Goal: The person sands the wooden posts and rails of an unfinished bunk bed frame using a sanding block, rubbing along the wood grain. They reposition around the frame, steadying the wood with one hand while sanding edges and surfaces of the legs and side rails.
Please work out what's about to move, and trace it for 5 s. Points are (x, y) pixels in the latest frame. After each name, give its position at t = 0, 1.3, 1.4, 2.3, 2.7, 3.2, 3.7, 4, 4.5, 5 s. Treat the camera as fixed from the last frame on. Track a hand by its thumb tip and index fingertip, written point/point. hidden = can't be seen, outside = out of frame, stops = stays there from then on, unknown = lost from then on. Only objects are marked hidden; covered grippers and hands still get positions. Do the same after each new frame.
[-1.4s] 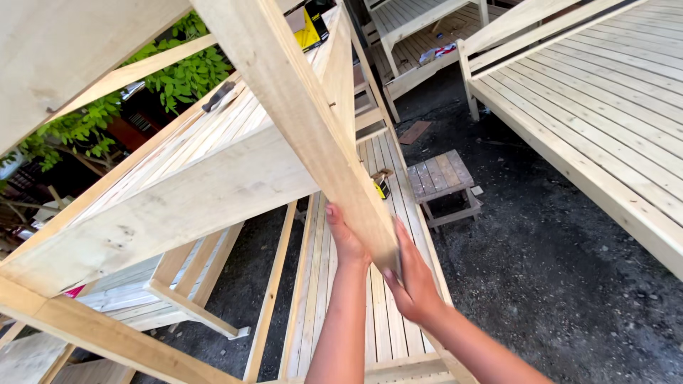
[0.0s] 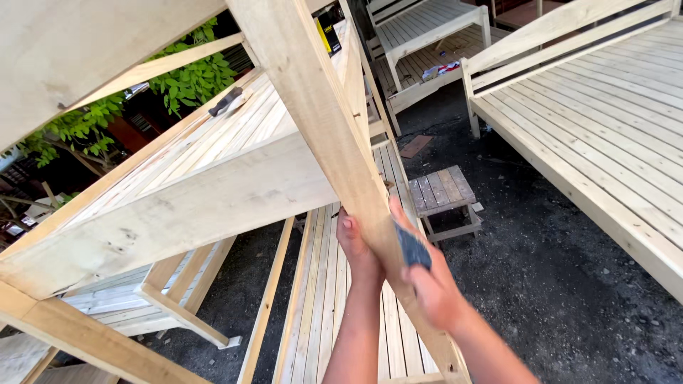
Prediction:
dark gray sandpaper sheet: (412, 247) (412, 272) (402, 245) (410, 253) (396, 251) (416, 286) (438, 312) (436, 301) (445, 308) (435, 289)
left hand: (345, 224)/(362, 197) (331, 228)/(348, 202) (332, 227)/(351, 201) (337, 227)/(354, 197) (336, 224)/(356, 200) (337, 227)/(352, 201) (340, 228)/(355, 197) stops
right hand: (407, 267)/(392, 196) (408, 295)/(399, 234) (407, 283)/(395, 220) (409, 280)/(398, 218) (399, 297)/(396, 222) (412, 316)/(409, 244) (430, 336)/(420, 260) (439, 331)/(421, 262) (440, 331)/(420, 265) (436, 324)/(416, 254)

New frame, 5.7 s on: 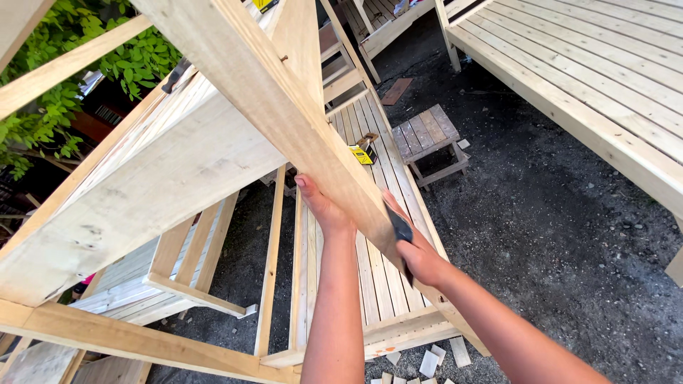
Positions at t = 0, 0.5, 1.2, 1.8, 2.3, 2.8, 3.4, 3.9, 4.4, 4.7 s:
dark gray sandpaper sheet: (401, 229) (401, 228) (405, 253) (335, 192) (325, 190) (337, 179) (328, 153) (343, 182) (345, 204) (328, 164)
left hand: (298, 184)/(315, 152) (298, 180)/(318, 154) (293, 204)/(311, 185) (325, 188)/(333, 183) (326, 194)/(320, 173) (331, 186)/(334, 163) (333, 165)/(350, 153) (342, 189)/(359, 174) (343, 211)/(352, 187) (335, 182)/(351, 163)
right hand: (392, 247)/(378, 182) (389, 243)/(375, 180) (423, 239)/(399, 223) (373, 138)/(362, 146) (380, 163)/(380, 145) (383, 136)/(370, 118) (370, 139)/(358, 128) (372, 145)/(359, 124) (367, 147)/(356, 125) (366, 147)/(354, 126)

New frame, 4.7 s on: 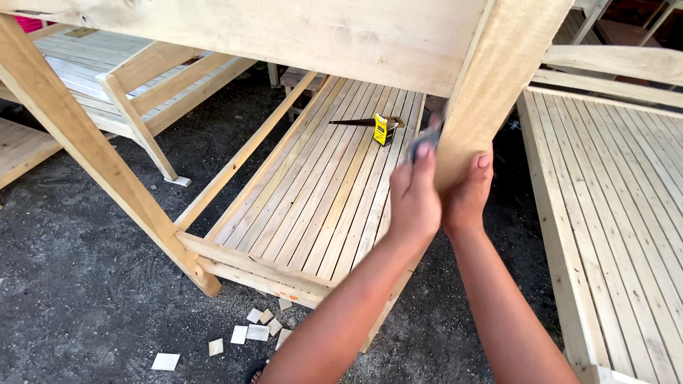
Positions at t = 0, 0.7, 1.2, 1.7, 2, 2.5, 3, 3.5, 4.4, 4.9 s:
dark gray sandpaper sheet: (425, 141) (400, 214) (393, 201) (396, 217) (442, 108) (448, 114) (434, 75) (416, 129) (422, 103) (428, 106)
left hand: (421, 165)/(442, 157) (403, 212)/(414, 192) (433, 218)/(425, 183) (436, 237)/(436, 207) (480, 169)/(491, 128) (483, 178)/(496, 136) (471, 137)/(479, 89) (441, 174)/(441, 135) (459, 155)/(454, 111) (474, 154)/(483, 102)
right hand: (489, 161)/(474, 126) (488, 162)/(477, 125) (494, 159)/(478, 131) (515, 163)/(473, 138) (511, 169)/(481, 140) (510, 169)/(481, 143) (507, 160)/(463, 150) (501, 161)/(462, 151) (485, 154)/(463, 150) (473, 152)/(460, 153)

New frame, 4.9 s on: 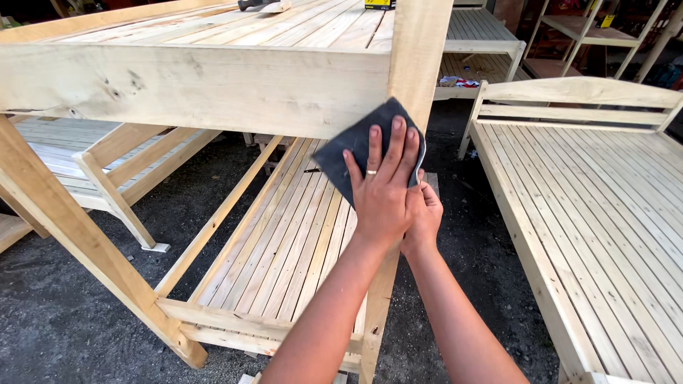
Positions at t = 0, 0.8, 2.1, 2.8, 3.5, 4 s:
dark gray sandpaper sheet: (368, 153) (366, 209) (362, 140) (366, 213) (369, 214) (369, 237)
left hand: (411, 185)/(409, 145) (405, 228)/(409, 194) (403, 174)/(387, 135) (401, 233)/(398, 202) (405, 236)/(408, 204) (400, 257)/(402, 226)

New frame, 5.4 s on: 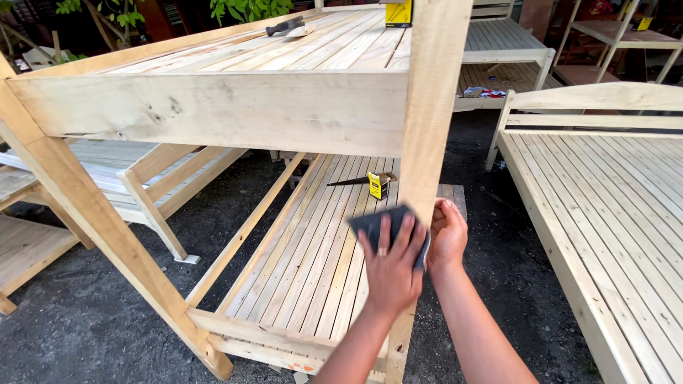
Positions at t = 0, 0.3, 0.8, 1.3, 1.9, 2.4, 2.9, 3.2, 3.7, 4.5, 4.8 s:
dark gray sandpaper sheet: (388, 234) (410, 182) (402, 173) (409, 176) (482, 312) (506, 300) (483, 252) (475, 262) (495, 237) (469, 257) (483, 252)
left hand: (423, 256)/(425, 222) (453, 212)/(454, 179) (434, 213)/(449, 174) (442, 213)/(458, 169) (473, 261)/(478, 266) (431, 226)/(430, 226) (459, 215)/(458, 199) (456, 213)/(456, 197) (450, 214)/(457, 199) stops
right hand: (447, 204)/(434, 203) (457, 214)/(441, 198) (483, 236)/(466, 235) (505, 234)/(490, 235) (571, 316)/(524, 279) (568, 287)/(550, 284) (478, 241)/(489, 225) (472, 244)/(489, 227) (480, 243)/(494, 225) (465, 243)/(491, 219) (468, 252)/(493, 231)

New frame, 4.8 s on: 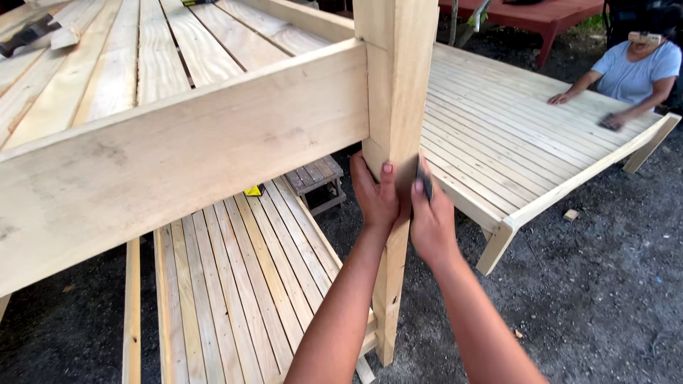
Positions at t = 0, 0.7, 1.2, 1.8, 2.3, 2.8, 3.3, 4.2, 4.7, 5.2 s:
dark gray sandpaper sheet: (424, 178) (422, 179) (425, 167) (421, 177) (401, 175) (376, 207) (374, 205) (370, 203) (392, 257) (392, 260)
left hand: (390, 163)/(375, 152) (386, 162)/(373, 151) (388, 161)/(375, 151) (389, 163)/(376, 151) (369, 167)/(359, 151) (339, 180)/(334, 160) (311, 199)/(311, 180) (327, 194)/(322, 169) (325, 196)/(317, 170) (323, 197)/(318, 171)
right hand: (416, 184)/(419, 159) (416, 187)/(416, 163) (421, 180)/(417, 159) (416, 210)/(423, 164) (400, 209)/(401, 157) (378, 235)/(376, 177) (360, 231)/(353, 183) (366, 239)/(361, 193) (371, 284)/(373, 222) (367, 273)/(372, 225)

